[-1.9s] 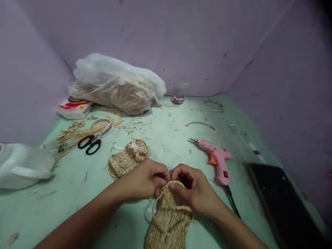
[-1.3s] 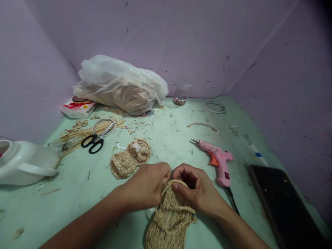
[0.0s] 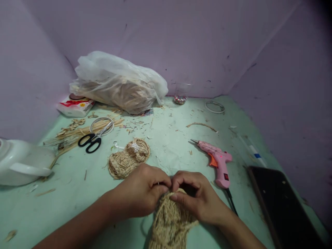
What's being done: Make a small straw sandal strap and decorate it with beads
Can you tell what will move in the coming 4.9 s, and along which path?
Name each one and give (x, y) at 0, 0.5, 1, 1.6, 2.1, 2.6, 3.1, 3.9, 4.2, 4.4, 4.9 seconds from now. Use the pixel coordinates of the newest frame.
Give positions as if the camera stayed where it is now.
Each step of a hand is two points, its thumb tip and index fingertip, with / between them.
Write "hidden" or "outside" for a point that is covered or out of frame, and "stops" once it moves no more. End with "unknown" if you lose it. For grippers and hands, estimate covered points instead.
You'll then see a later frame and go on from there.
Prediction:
large woven straw sandal with braided strap: (170, 228) (167, 225) (166, 226) (164, 224) (170, 229) (169, 238) (170, 244) (176, 248) outside stops
left hand: (163, 186)/(169, 194) (160, 195)/(165, 209) (160, 195)/(166, 208) (161, 190)/(163, 189) (148, 173)/(158, 167) (146, 189)/(153, 187) (160, 207)/(164, 202) (163, 211)/(160, 208) (160, 201)/(164, 207) (162, 202)/(163, 204) (159, 203)/(163, 209)
right hand: (170, 194)/(174, 197) (171, 196)/(175, 198) (172, 200)/(176, 203) (169, 191)/(170, 193) (167, 191)/(163, 192) (178, 237)/(174, 208) (184, 214)/(175, 204) (184, 202)/(178, 198) (178, 212)/(172, 199) (184, 209)/(185, 206) (186, 216)/(177, 209)

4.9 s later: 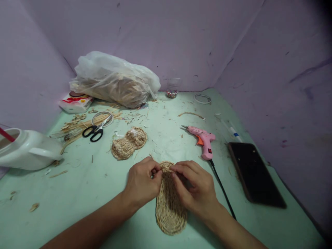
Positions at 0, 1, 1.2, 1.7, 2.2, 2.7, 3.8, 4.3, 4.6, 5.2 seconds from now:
large woven straw sandal with braided strap: (170, 198) (173, 204) (174, 201) (179, 203) (180, 199) (174, 193) (156, 173) (160, 168) (158, 169) (169, 170)
left hand: (157, 172)/(160, 176) (157, 174)/(155, 181) (156, 168)/(156, 169) (168, 175)/(174, 174) (162, 173)/(162, 180) (161, 188)/(156, 195) (159, 166)/(161, 160) (163, 167)/(165, 161) (161, 168)/(162, 162) (167, 170)/(164, 165)
right hand: (177, 175)/(170, 170) (172, 179)/(167, 171) (177, 183)/(174, 166) (178, 171)/(172, 175) (187, 165)/(179, 168) (184, 182)/(182, 183) (169, 166)/(167, 163) (174, 157)/(172, 167) (173, 161)/(171, 168) (180, 155)/(170, 163)

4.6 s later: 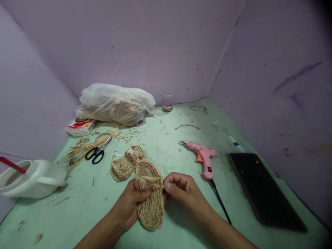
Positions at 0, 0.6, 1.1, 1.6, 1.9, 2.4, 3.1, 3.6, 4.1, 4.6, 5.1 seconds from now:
large woven straw sandal with braided strap: (150, 194) (156, 196) (154, 197) (154, 197) (156, 194) (168, 194) (164, 188) (165, 191) (165, 190) (166, 188) (172, 190)
left hand: (156, 191)/(157, 184) (160, 194)/(159, 187) (157, 194)/(159, 182) (159, 191)/(163, 182) (160, 185)/(164, 180) (141, 175)/(141, 181) (149, 168)/(152, 172) (157, 172)/(160, 174) (154, 175)/(157, 179) (150, 176)/(153, 172) (147, 168)/(151, 166)
right hand: (164, 185)/(165, 191) (169, 179)/(164, 185) (170, 179)/(169, 184) (171, 177)/(169, 179) (169, 171)/(162, 164) (167, 177)/(167, 173) (161, 170)/(163, 172) (165, 169)/(163, 172) (165, 169)/(162, 166) (167, 168)/(166, 171) (167, 166)/(167, 167)

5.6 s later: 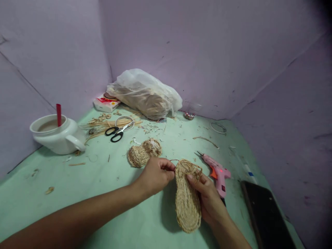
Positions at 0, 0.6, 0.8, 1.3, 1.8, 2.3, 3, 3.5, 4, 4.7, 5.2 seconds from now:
large woven straw sandal with braided strap: (187, 195) (187, 194) (187, 193) (174, 178) (180, 188) (179, 189) (172, 197) (171, 200) (170, 200) (172, 203) (171, 204)
left hand: (175, 175)/(177, 175) (173, 175)/(176, 176) (173, 168)/(171, 164) (172, 171)/(172, 173) (176, 180)/(178, 186) (177, 180)/(175, 187) (179, 177)/(173, 183) (179, 177)/(175, 181) (175, 177)/(172, 182) (181, 181)/(177, 186) (179, 177)/(169, 185)
right hand: (186, 175)/(185, 171) (187, 176)/(184, 169) (188, 175)/(185, 166) (200, 194)/(186, 162) (191, 178)/(186, 172) (190, 172)/(184, 177) (186, 175)/(184, 185) (184, 178)/(184, 187) (184, 177)/(184, 187) (185, 178)/(185, 189) (183, 180)/(183, 191)

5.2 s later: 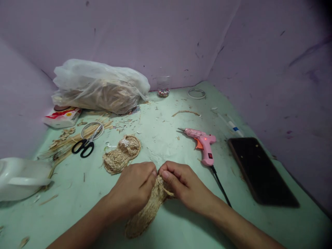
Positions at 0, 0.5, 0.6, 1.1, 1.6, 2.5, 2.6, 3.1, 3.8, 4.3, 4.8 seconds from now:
large woven straw sandal with braided strap: (151, 205) (150, 204) (153, 201) (164, 184) (162, 184) (161, 186) (161, 187) (157, 188) (156, 188) (156, 186) (158, 183)
left hand: (157, 170)/(148, 183) (153, 165)/(148, 165) (158, 180)/(151, 178) (155, 170)/(149, 169) (148, 168)/(150, 166) (150, 166)/(156, 167) (148, 164)/(155, 162) (146, 172)/(145, 177) (145, 171)/(151, 168) (145, 168)/(154, 167) (149, 165)/(151, 169)
right hand: (160, 173)/(163, 184) (161, 171)/(162, 182) (161, 170)/(155, 171) (174, 165)/(173, 156) (171, 171)/(167, 169) (167, 168)/(159, 164) (168, 167)/(160, 164) (165, 171)/(161, 166) (163, 172)/(160, 171) (154, 165)/(150, 171) (158, 163)/(155, 168)

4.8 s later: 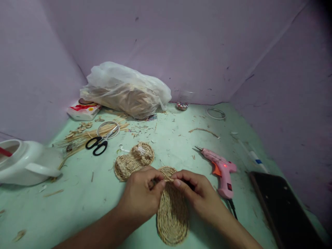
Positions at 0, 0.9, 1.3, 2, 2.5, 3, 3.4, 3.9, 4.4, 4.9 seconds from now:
large woven straw sandal with braided strap: (172, 205) (172, 206) (173, 206) (173, 207) (174, 206) (173, 204) (175, 203) (173, 204) (177, 194) (177, 193)
left hand: (163, 181)/(164, 185) (166, 175)/(161, 189) (161, 176)/(174, 176) (163, 176)/(172, 183) (165, 176)/(168, 181) (161, 179)/(162, 183) (162, 180)/(161, 185) (153, 181)/(151, 193) (166, 189)/(164, 190) (163, 185)/(160, 195)
right hand: (174, 181)/(169, 186) (173, 183)/(168, 186) (173, 183)/(170, 187) (170, 182)/(166, 184) (173, 180)/(167, 172) (188, 183)/(188, 180) (198, 183)/(196, 184) (184, 188)/(184, 178) (189, 182)/(202, 188) (197, 186)/(205, 198)

